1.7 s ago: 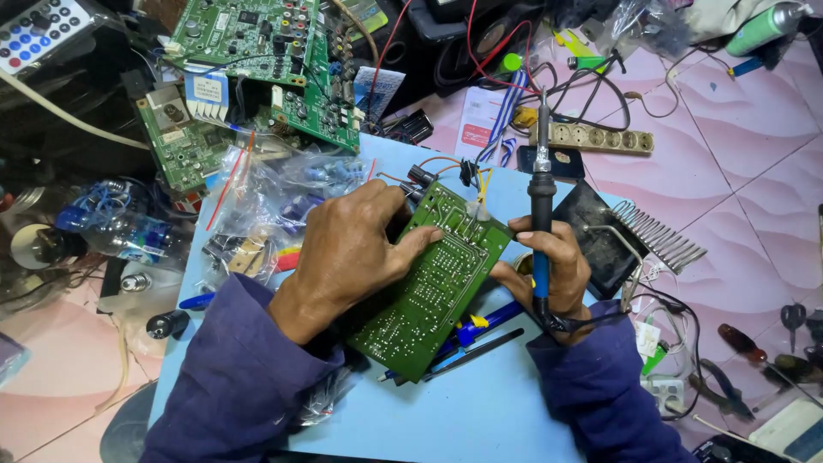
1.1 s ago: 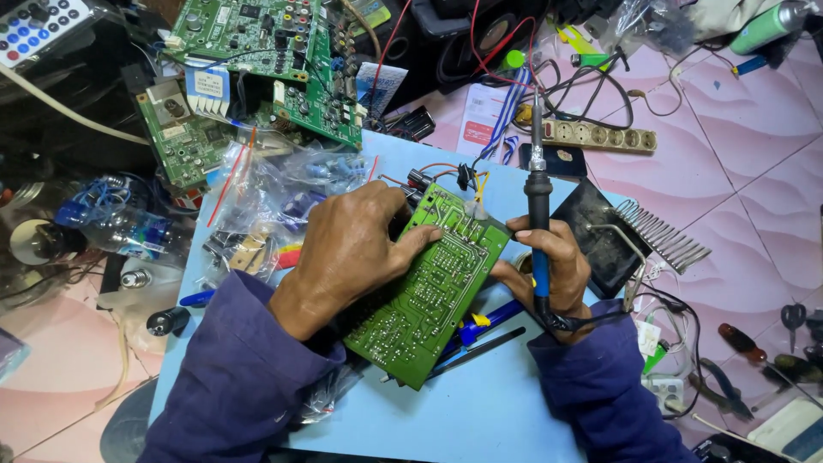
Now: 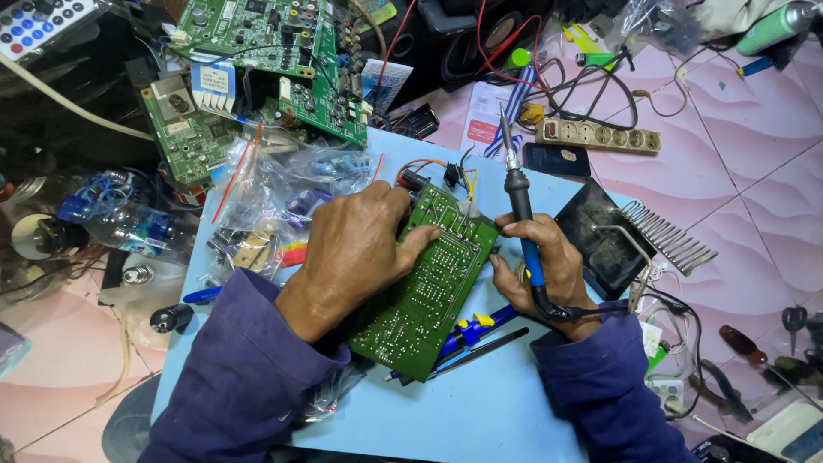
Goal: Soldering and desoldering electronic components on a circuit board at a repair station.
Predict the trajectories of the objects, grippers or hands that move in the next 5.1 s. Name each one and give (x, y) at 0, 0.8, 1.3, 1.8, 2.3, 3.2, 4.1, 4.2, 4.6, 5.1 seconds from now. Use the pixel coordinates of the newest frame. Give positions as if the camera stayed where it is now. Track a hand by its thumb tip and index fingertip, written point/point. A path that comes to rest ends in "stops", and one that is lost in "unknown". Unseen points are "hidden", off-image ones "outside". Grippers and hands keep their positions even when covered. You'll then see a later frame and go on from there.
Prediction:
blue and black soldering iron: (521, 201) (528, 168) (530, 164) (556, 173) (536, 173) (545, 172) (603, 296) (599, 306) (572, 313) (543, 324)
left hand: (432, 232)/(398, 222) (435, 231)/(399, 224) (436, 232)/(398, 227) (431, 229)/(399, 223) (435, 240)/(409, 232) (440, 242)/(418, 234) (431, 234)/(423, 230) (438, 237)/(425, 237) (444, 244)/(427, 245) (445, 247)/(425, 252)
right hand: (491, 253)/(509, 229) (480, 217)/(513, 193) (477, 216)/(514, 189) (543, 217)/(548, 207) (491, 227)/(526, 203) (494, 225)/(530, 199) (649, 321)/(645, 300) (643, 323)/(635, 314) (598, 324)/(605, 317) (557, 348)/(566, 332)

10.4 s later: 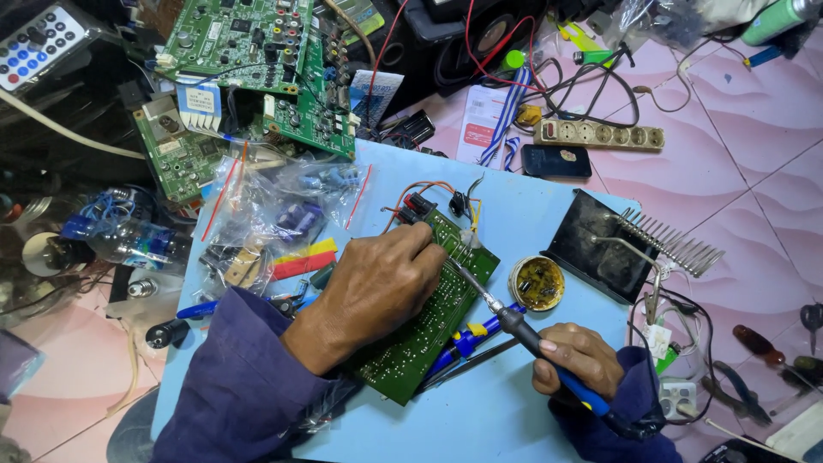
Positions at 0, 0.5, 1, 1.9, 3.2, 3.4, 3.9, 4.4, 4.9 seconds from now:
left hand: (431, 257)/(419, 269) (428, 249)/(416, 258) (425, 248)/(412, 252) (424, 248)/(411, 253) (424, 245)/(411, 252) (426, 244)/(415, 246) (416, 250)/(427, 236) (421, 244)/(411, 245) (427, 251)/(415, 252)

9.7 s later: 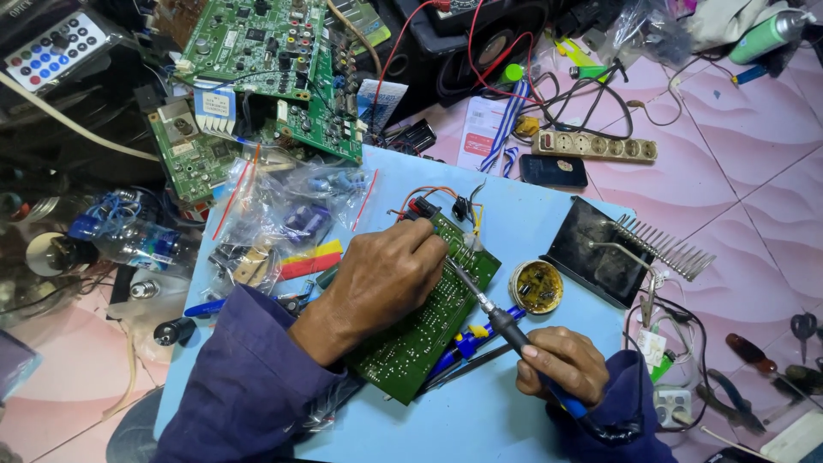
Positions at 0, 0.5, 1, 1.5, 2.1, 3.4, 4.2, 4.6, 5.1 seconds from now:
blue and black soldering iron: (512, 334) (513, 333) (514, 333) (518, 331) (519, 331) (518, 331) (518, 330) (517, 330) (538, 338)
left hand: (436, 247)/(424, 261) (437, 242)/(420, 252) (433, 242)/(420, 248) (431, 242)/(419, 246) (432, 241)/(419, 248) (431, 243)/(418, 250) (431, 242)/(418, 248) (431, 243)/(420, 248) (432, 241)/(424, 244)
right hand: (520, 363)/(529, 348) (523, 360)/(531, 346) (523, 360)/(533, 347) (533, 364)/(538, 339) (535, 364)/(539, 338) (534, 366)/(537, 337) (533, 365)/(535, 339) (533, 363)/(538, 337) (555, 372)/(562, 352)

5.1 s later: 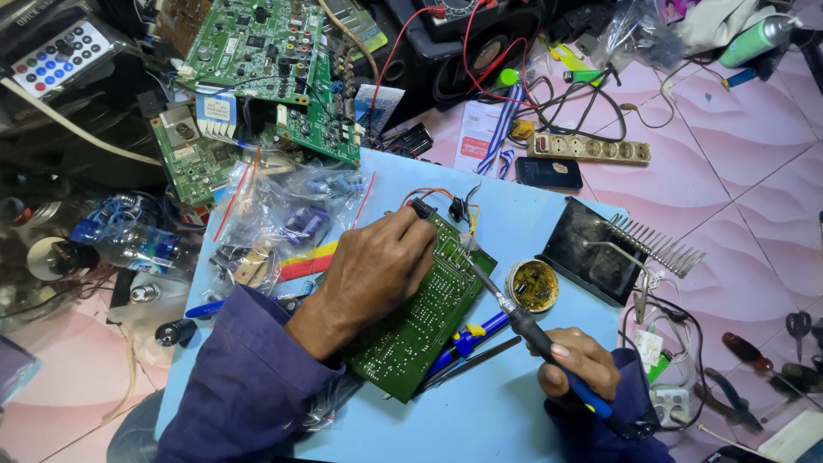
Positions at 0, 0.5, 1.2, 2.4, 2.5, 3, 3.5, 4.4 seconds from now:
green circuit board with knobs and wires: (417, 306) (420, 306) (415, 310) (432, 307) (446, 316) (473, 353) (507, 368) (504, 363)
blue and black soldering iron: (535, 336) (583, 279) (521, 212) (583, 221) (596, 216) (643, 252) (642, 247) (624, 239)
left hand: (430, 241)/(421, 244) (396, 225)/(399, 209) (405, 238)/(384, 236) (437, 282)/(406, 258) (436, 289)/(406, 268) (449, 313)/(406, 312) (462, 332)/(419, 338) (458, 324)/(408, 337)
right hand: (552, 369)/(558, 349) (564, 318)/(568, 302) (500, 250)/(499, 240) (534, 260)/(570, 250) (548, 256)/(587, 246) (591, 286)/(637, 280) (608, 287)/(630, 278) (601, 276)/(617, 270)

